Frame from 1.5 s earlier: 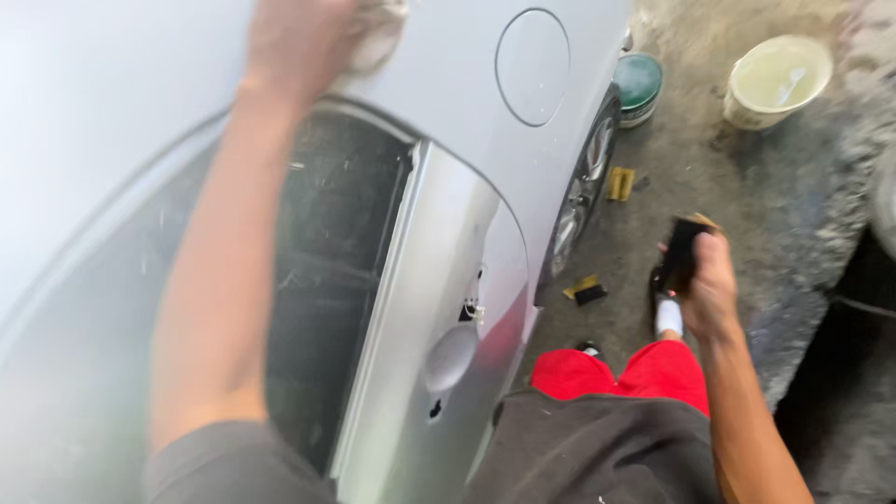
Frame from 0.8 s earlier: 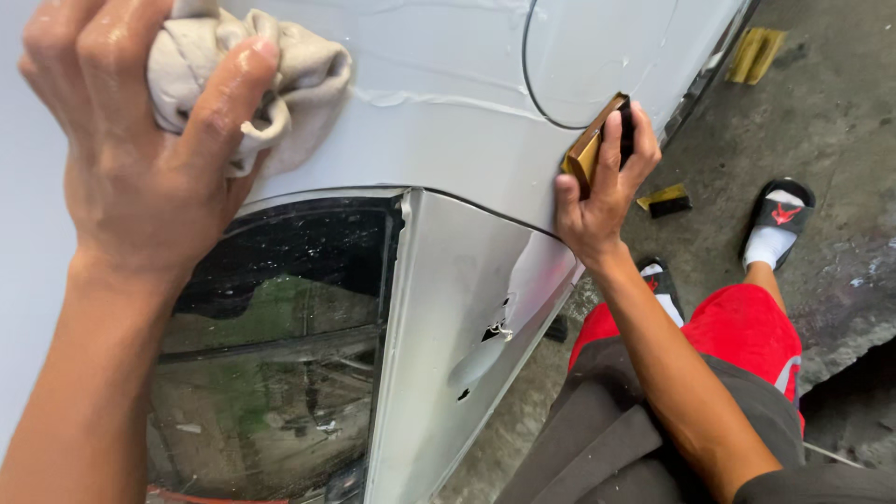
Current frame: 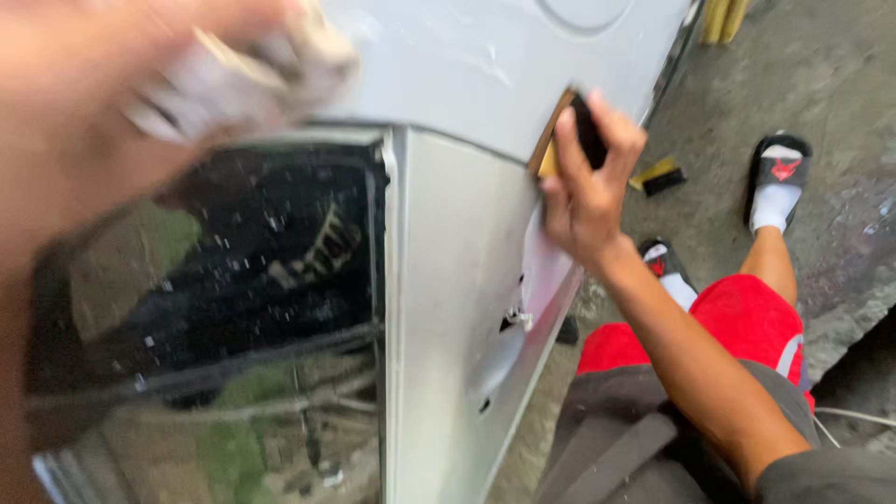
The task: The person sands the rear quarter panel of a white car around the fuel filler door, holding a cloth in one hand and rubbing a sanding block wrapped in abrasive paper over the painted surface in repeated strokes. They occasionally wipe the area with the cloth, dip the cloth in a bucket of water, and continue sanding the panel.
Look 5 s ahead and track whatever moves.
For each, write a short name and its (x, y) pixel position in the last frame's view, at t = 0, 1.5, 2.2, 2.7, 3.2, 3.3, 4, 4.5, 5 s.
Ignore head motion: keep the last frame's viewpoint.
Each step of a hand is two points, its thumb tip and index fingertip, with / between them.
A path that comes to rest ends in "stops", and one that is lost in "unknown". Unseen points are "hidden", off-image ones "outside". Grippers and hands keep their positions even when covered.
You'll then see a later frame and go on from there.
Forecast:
off-white cloth: (252, 77) (390, 61) outside outside outside outside outside outside outside
black sanding block with yellow abrasive paper: (568, 137) (578, 1) outside (562, 89) (548, 137) (522, 64) (597, 139) (553, 99) (531, 149)
left hand: (231, 134)/(233, 68) (412, 113)/(420, 60) (277, 27)/outside (286, 9)/outside (290, 13)/outside (291, 10)/outside (298, 1)/outside outside (286, 2)/outside
right hand: (547, 150)/(563, 90) (551, 52)/outside (557, 42)/outside (540, 94)/(542, 18) (517, 134)/(513, 65) (503, 108)/(495, 38) (546, 145)/(557, 97) (513, 131)/(516, 82) (510, 146)/(508, 108)

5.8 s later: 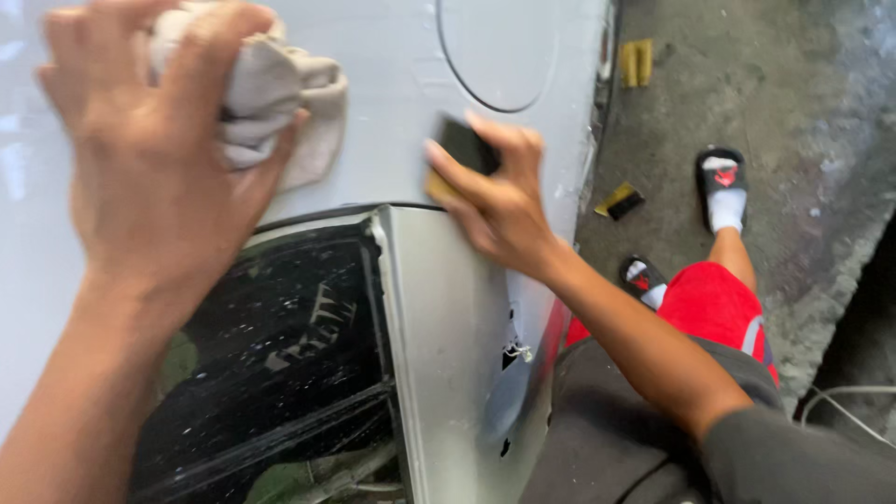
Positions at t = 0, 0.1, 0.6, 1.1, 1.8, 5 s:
black sanding block with yellow abrasive paper: (461, 158) (459, 156) (528, 193) (456, 142) (457, 116) (494, 171)
left hand: (257, 140)/(239, 70) (258, 143)/(241, 73) (291, 137)/(257, 51) (288, 137)/(265, 48) (294, 132)/(271, 42) unknown
right hand: (465, 217)/(455, 182) (470, 219)/(458, 182) (486, 207)/(482, 170) (467, 201)/(460, 167) (462, 178)/(458, 136) (478, 216)/(469, 185)

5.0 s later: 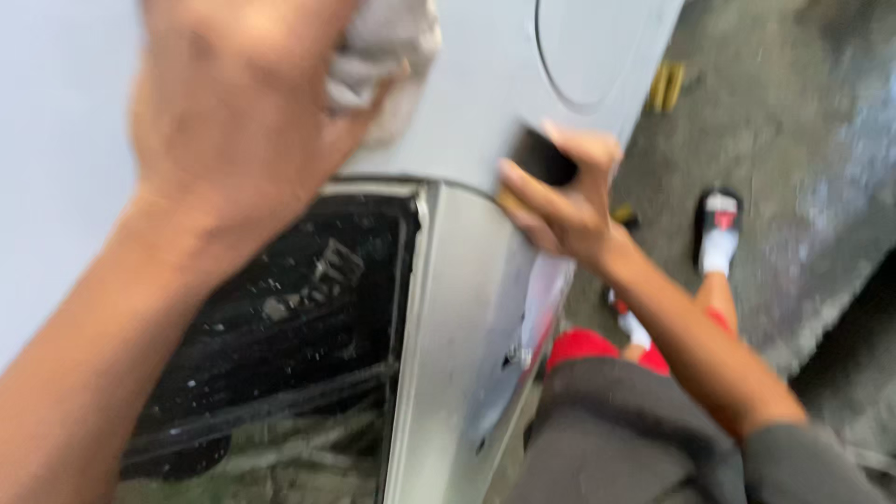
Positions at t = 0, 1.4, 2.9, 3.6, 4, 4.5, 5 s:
off-white cloth: hidden (414, 157) (380, 171) (370, 167) (375, 160) stops
black sanding block with yellow abrasive paper: (535, 164) (494, 87) (465, 164) (466, 159) (465, 138) (523, 190) (561, 124)
right hand: (506, 207)/(506, 173) (502, 177)/(510, 137) (472, 222)/(476, 194) (478, 225)/(485, 194) (474, 208)/(484, 180) (494, 211)/(508, 179) (518, 195)/(529, 163)

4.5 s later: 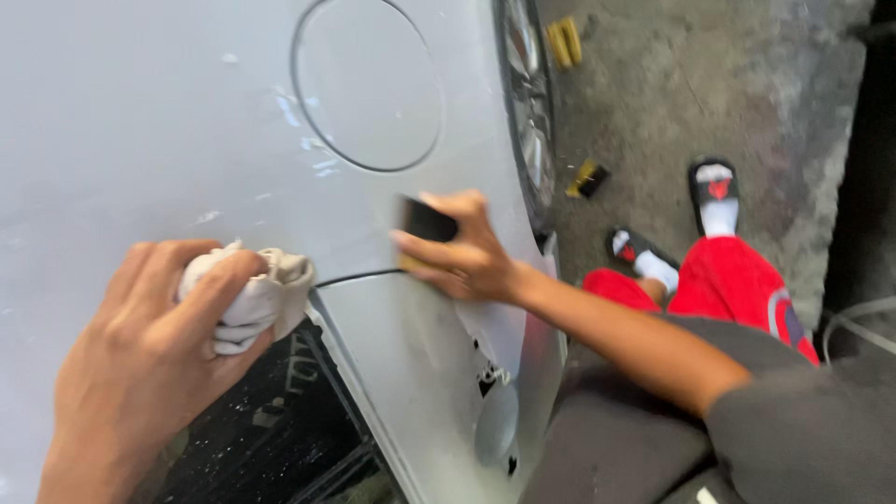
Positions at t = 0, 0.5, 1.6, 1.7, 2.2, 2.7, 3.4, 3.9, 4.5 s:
off-white cloth: (248, 294) (248, 294) (252, 299) (253, 298) (252, 297) (237, 320) (245, 320) (294, 183) (307, 170)
black sanding block with yellow abrasive paper: (426, 230) (430, 158) (418, 255) (449, 152) (410, 256) (432, 166) (419, 148) (410, 230) (427, 256)
left hand: (259, 323)/(250, 263) (269, 323)/(251, 267) (265, 331)/(261, 264) (264, 331)/(258, 266) (265, 331)/(255, 266) (246, 354)/(239, 288) (233, 331)/(244, 295) (304, 213)/(286, 143) (305, 182)/(283, 120)
right hand: (413, 257)/(402, 230) (428, 233)/(417, 206) (410, 243)/(400, 213) (422, 209)/(415, 172) (407, 239)/(396, 215) (402, 245)/(392, 218) (393, 228)/(384, 204) (375, 228)/(361, 209) (390, 235)/(376, 221)

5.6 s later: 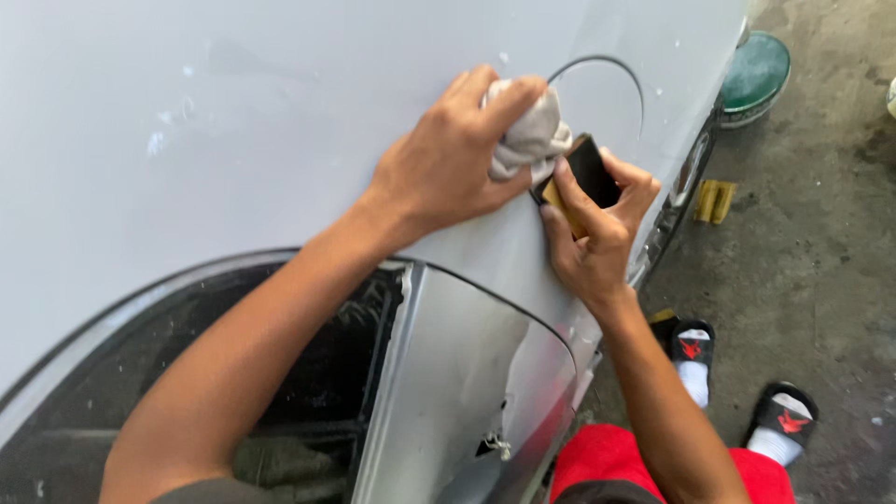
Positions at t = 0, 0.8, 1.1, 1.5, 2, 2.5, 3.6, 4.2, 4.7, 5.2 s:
off-white cloth: (525, 129) (508, 143) (509, 146) (494, 149) (500, 149) (497, 145) (439, 262) (455, 269) stops
black sanding block with yellow abrasive paper: (577, 185) (545, 305) (558, 314) (589, 279) (635, 196) (599, 306) (560, 270) (587, 324) (652, 182) (579, 314)
left hand: (527, 173)/(538, 86) (499, 175)/(521, 94) (499, 175)/(520, 94) (487, 170)/(505, 104) (490, 162)/(517, 95) (484, 166)/(507, 96) (441, 286)/(438, 253) (460, 292)/(461, 257) (453, 300)/(454, 261) (449, 299)/(450, 263)
right hand: (526, 250)/(526, 228) (543, 259)/(537, 227) (575, 237)/(571, 206) (556, 246)/(571, 207) (592, 215)/(596, 179) (580, 230)/(582, 192) (516, 283)/(534, 251) (568, 209)/(586, 175) (604, 195)/(618, 176) (571, 251)/(593, 223)

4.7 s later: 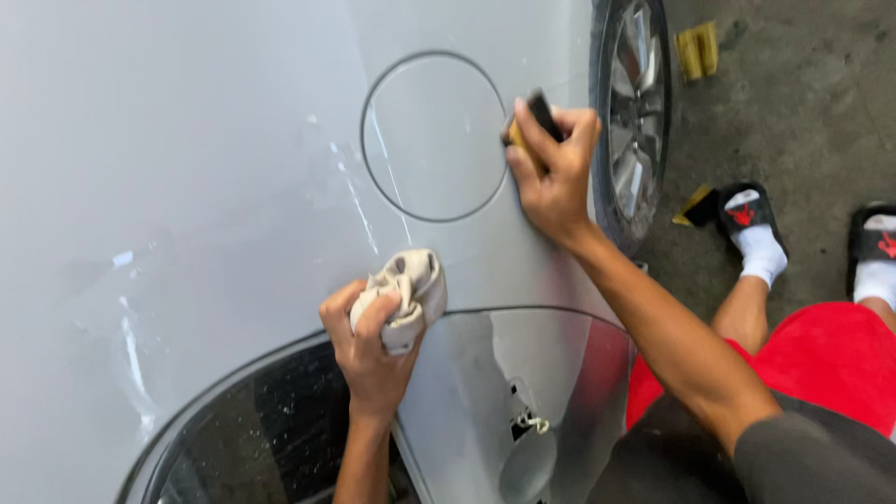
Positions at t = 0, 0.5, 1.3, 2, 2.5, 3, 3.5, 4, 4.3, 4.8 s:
off-white cloth: (400, 298) (404, 295) (405, 295) (406, 296) (407, 290) (409, 288) (415, 286) (424, 270) (371, 163) (367, 171)
black sanding block with yellow abrasive paper: (533, 129) (513, 292) (510, 201) (520, 169) (508, 206) (504, 287) (488, 176) (466, 252) (445, 161) (461, 125)
left hand: (425, 313)/(393, 291) (423, 313)/(393, 292) (419, 313)/(400, 300) (421, 310)/(397, 298) (424, 307)/(400, 294) (426, 305)/(401, 288) (432, 304)/(407, 285) (429, 269)/(410, 257) (387, 182)/(358, 159) (388, 188)/(365, 164)
right hand: (495, 166)/(501, 139) (486, 236)/(484, 206) (476, 201)/(469, 177) (488, 192)/(481, 160) (489, 215)/(490, 186) (474, 257)/(473, 228) (468, 212)/(465, 178) (428, 226)/(414, 179) (412, 168)/(397, 112) (428, 143)/(415, 93)

